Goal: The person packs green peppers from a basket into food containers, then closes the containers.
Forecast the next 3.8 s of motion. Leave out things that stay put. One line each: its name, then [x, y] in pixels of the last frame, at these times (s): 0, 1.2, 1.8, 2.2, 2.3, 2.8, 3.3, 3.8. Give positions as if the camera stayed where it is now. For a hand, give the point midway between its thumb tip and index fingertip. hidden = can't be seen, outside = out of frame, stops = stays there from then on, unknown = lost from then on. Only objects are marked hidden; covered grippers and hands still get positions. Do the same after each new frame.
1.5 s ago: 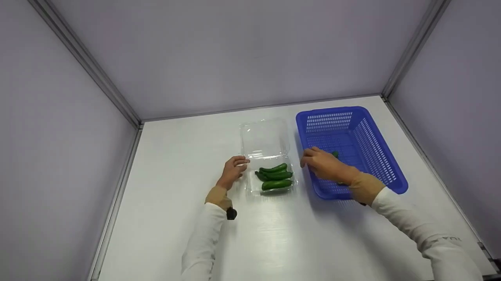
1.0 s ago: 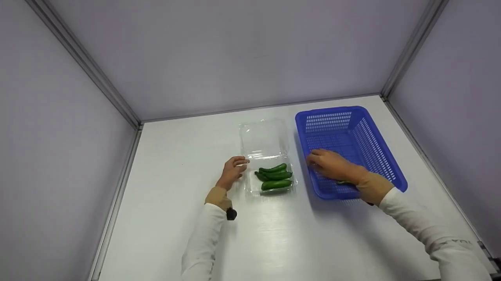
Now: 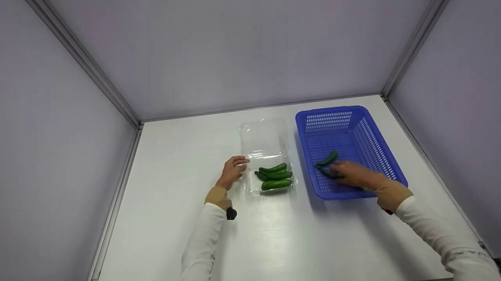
green pepper: hidden [348, 188] [347, 188] [353, 185] [355, 180] [336, 165] [321, 157] hidden
right hand: [332, 177] [346, 186] [345, 186] [342, 180] [341, 177] [334, 166] [322, 159] unknown

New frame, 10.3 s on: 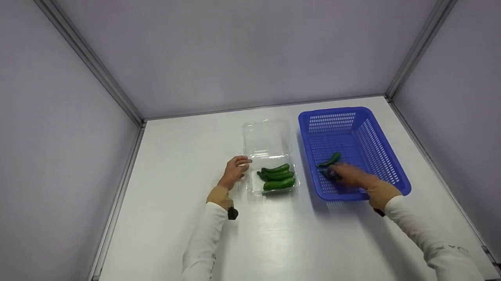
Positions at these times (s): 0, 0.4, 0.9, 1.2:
green pepper: [330, 176] [328, 166] [319, 156] hidden
right hand: [331, 175] [328, 166] [320, 156] unknown

